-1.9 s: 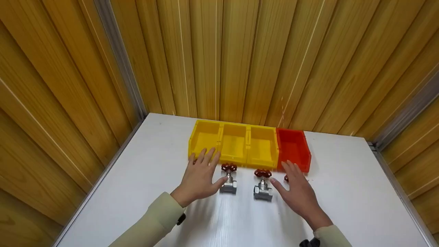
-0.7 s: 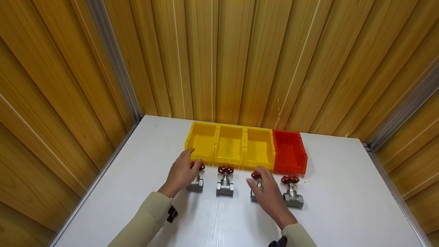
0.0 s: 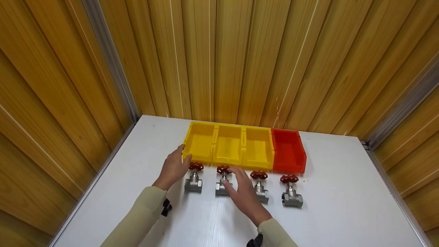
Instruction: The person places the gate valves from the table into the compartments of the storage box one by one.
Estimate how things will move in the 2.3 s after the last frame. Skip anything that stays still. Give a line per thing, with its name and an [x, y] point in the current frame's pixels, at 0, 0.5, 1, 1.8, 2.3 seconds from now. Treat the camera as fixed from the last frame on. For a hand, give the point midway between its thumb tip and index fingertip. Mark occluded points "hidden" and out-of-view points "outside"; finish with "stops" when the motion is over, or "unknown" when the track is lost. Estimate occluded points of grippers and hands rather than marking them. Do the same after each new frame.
left hand: [191, 152] [189, 149] [188, 149] [188, 147] [188, 143]
right hand: [228, 177] [207, 182] [199, 184] stops

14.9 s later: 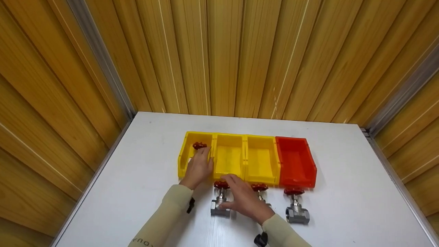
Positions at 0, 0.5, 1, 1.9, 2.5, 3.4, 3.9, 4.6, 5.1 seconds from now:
steel gate valve with red handwheel: [221, 200] [221, 200] [220, 201] [219, 201] [220, 193] [226, 171] [225, 164] [226, 157] [229, 156]
right hand: [222, 194] [224, 198] [226, 200] [224, 200] [224, 192] [229, 171] [230, 163] [230, 157] [233, 156]

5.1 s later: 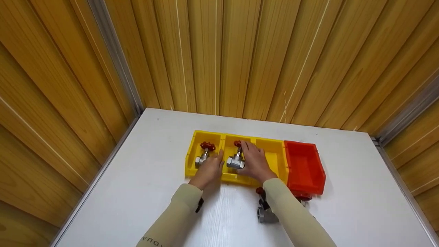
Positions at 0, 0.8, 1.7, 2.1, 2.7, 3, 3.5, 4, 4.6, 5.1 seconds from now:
right hand: [241, 157] [238, 158] [236, 159] [235, 161] [237, 159] [236, 158] [236, 156] [239, 154] [244, 155] [251, 160]

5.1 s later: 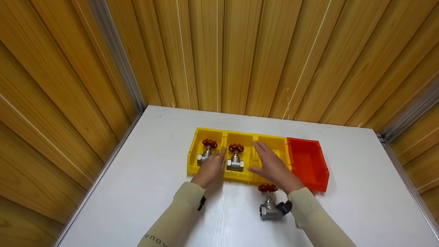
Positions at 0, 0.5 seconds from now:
right hand: [253, 157] [268, 164]

